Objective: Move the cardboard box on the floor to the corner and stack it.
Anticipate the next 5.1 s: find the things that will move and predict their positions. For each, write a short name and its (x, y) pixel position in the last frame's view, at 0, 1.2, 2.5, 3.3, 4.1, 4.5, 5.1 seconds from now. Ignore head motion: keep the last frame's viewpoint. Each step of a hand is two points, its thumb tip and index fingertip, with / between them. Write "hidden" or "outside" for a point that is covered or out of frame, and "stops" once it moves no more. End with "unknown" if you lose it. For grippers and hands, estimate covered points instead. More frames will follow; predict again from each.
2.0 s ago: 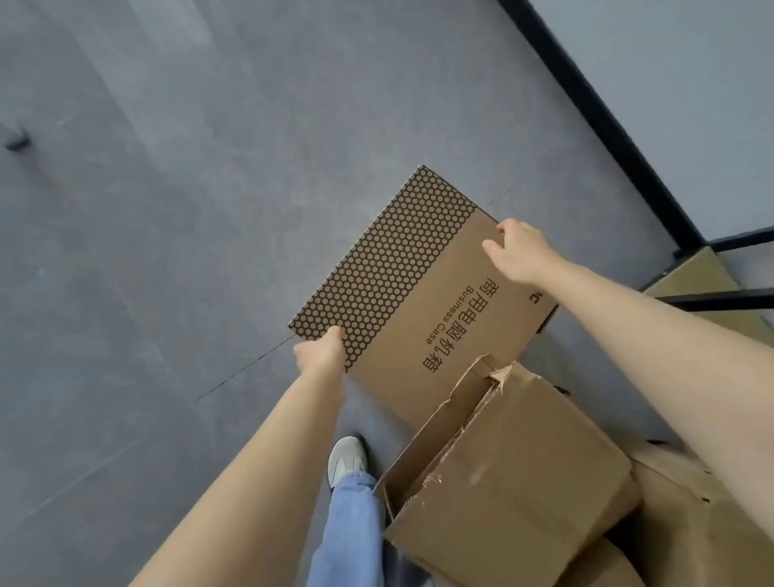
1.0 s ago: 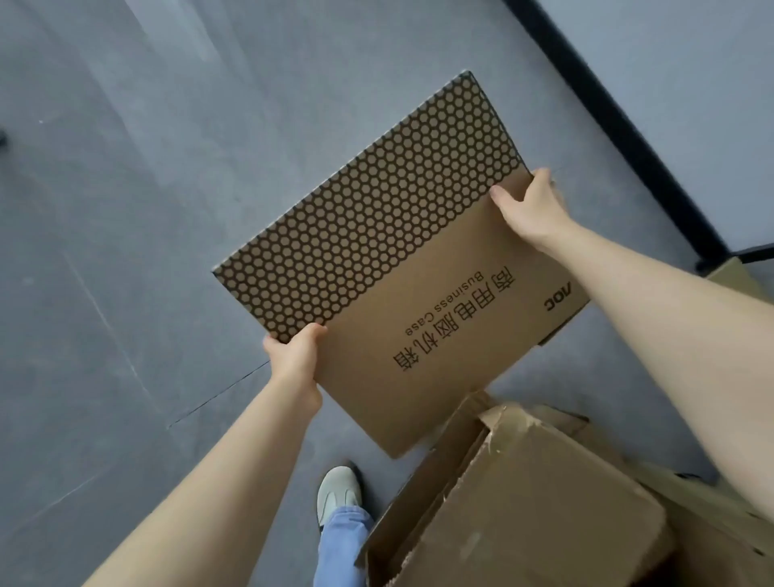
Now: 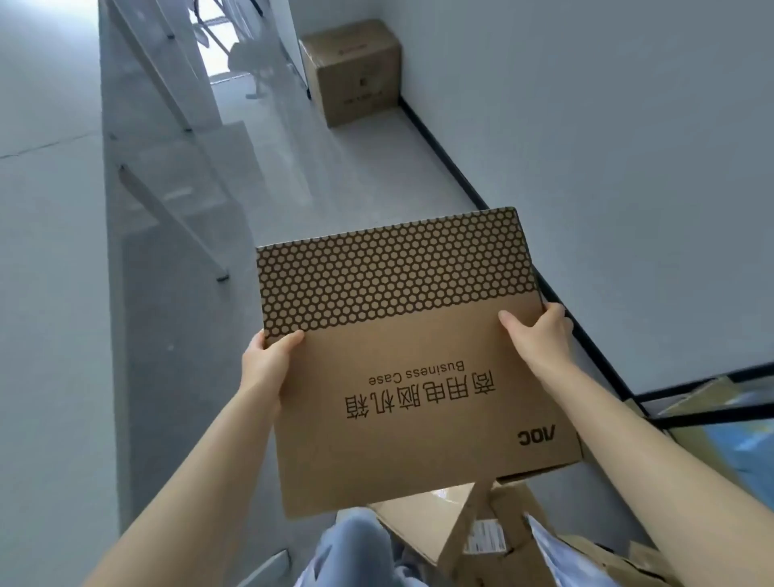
AOC cardboard box with honeycomb print: (411, 361) (298, 106) outside outside (338, 1) outside outside
left hand: (301, 333)/(288, 329) (219, 66)/(205, 78) outside outside/(300, 0) (315, 2)/(308, 14) outside/(320, 10) outside
right hand: (503, 309)/(545, 303) (349, 62)/(389, 66) outside outside outside/(387, 20) outside/(390, 11) outside

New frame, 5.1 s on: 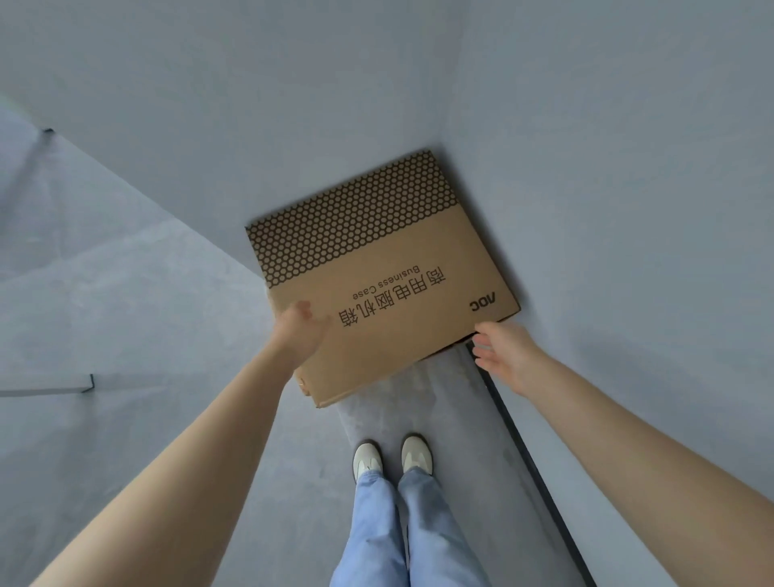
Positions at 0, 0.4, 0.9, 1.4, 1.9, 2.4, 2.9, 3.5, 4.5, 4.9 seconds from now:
left hand: (329, 318)/(312, 305) (393, 364)/(398, 350) (518, 479)/(540, 448) outside unknown
right hand: (473, 328)/(474, 328) (549, 395)/(544, 369) outside outside unknown

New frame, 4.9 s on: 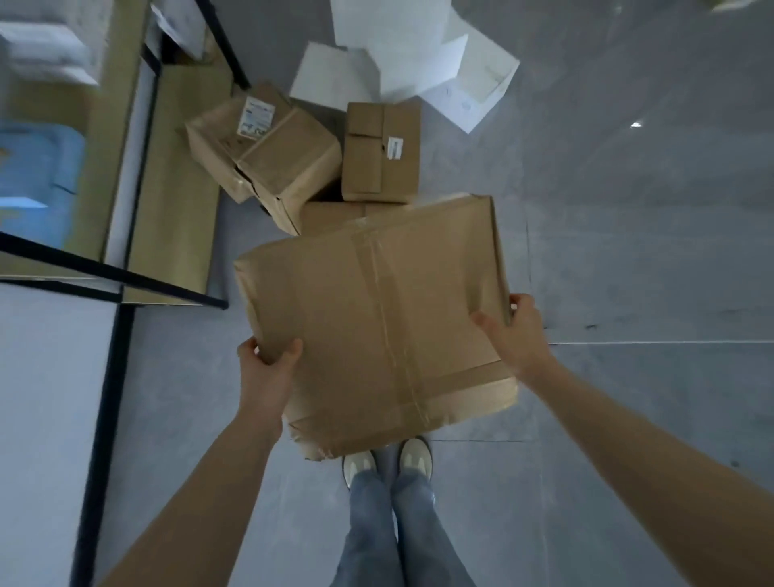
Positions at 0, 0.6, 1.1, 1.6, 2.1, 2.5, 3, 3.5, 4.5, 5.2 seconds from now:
flat taped cardboard box: (381, 324) (312, 435) outside hidden hidden hidden hidden hidden hidden hidden
left hand: (299, 338)/(265, 334) (40, 522)/outside outside unknown
right hand: (472, 311)/(504, 300) (528, 413)/(589, 357) outside/(375, 369) unknown

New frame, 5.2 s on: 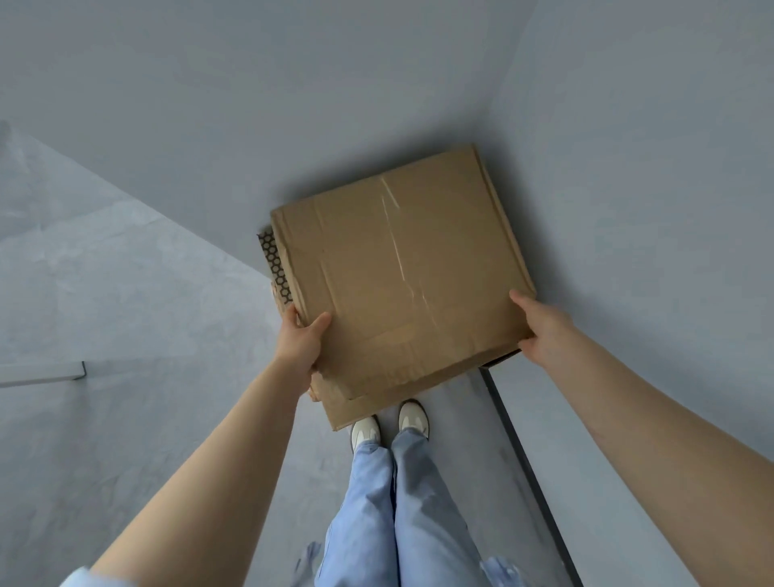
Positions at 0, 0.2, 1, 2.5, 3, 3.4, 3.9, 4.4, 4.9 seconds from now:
flat taped cardboard box: (402, 272) (424, 243) (437, 245) stops
left hand: (327, 312)/(307, 302) (348, 286)/(322, 274) (362, 304)/(356, 283) outside outside unknown
right hand: (502, 288)/(520, 307) (509, 276)/(518, 288) (595, 335)/(605, 325) outside unknown

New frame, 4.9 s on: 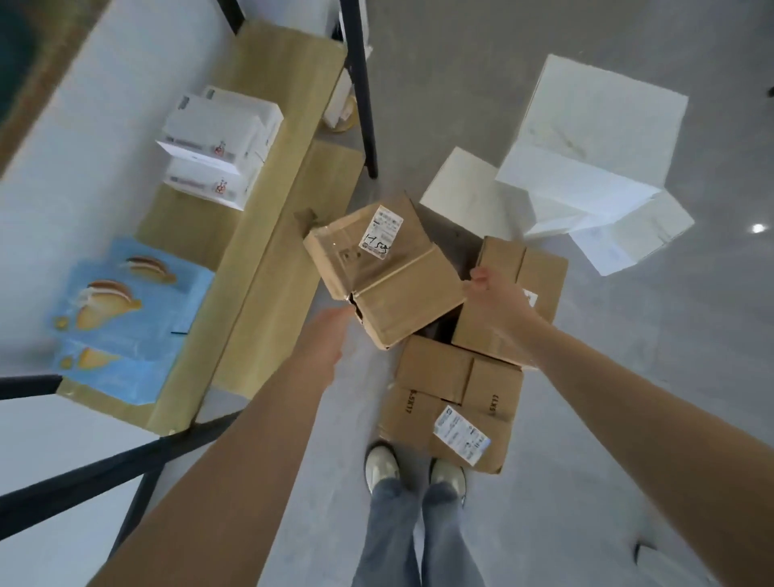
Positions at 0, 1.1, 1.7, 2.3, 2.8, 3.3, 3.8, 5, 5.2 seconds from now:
small plain cardboard box: (408, 297) (412, 320) (409, 392) outside outside hidden hidden hidden hidden
left hand: (355, 307)/(354, 311) (338, 289)/(339, 310) (230, 464)/(241, 432) unknown
right hand: (469, 282)/(470, 277) (438, 240)/(465, 254) (555, 348)/(534, 365) unknown

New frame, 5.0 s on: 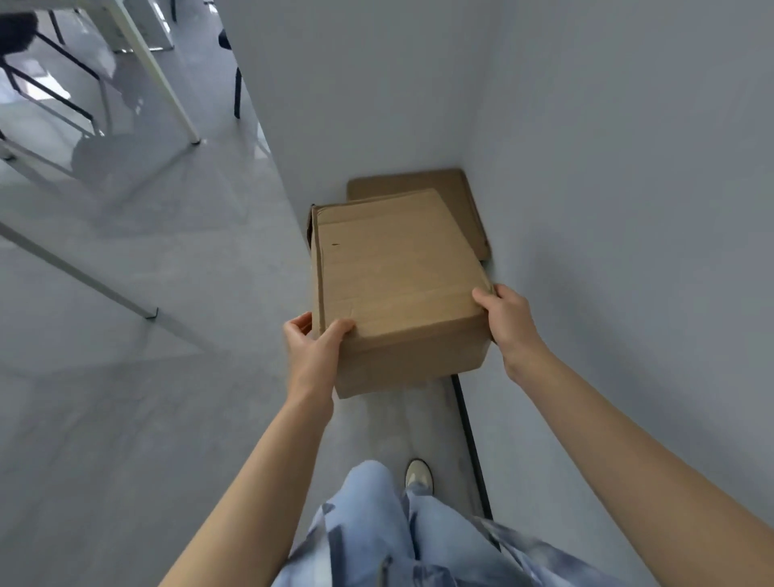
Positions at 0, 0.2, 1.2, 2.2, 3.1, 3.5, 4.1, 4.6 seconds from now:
small plain cardboard box: (399, 288) (396, 256) (415, 235) (413, 219) (421, 199) (421, 199) (421, 199) hidden
left hand: (348, 316)/(319, 312) (341, 256)/(323, 265) (410, 217)/(393, 236) (349, 196)/(348, 200) (370, 157)/(363, 151) (420, 181)/(429, 174) (548, 442)/(565, 451) outside
right hand: (479, 287)/(469, 282) (459, 233)/(452, 229) (457, 200)/(468, 229) (472, 198)/(477, 216) (479, 181)/(482, 191) (495, 223)/(506, 227) (525, 580)/outside outside

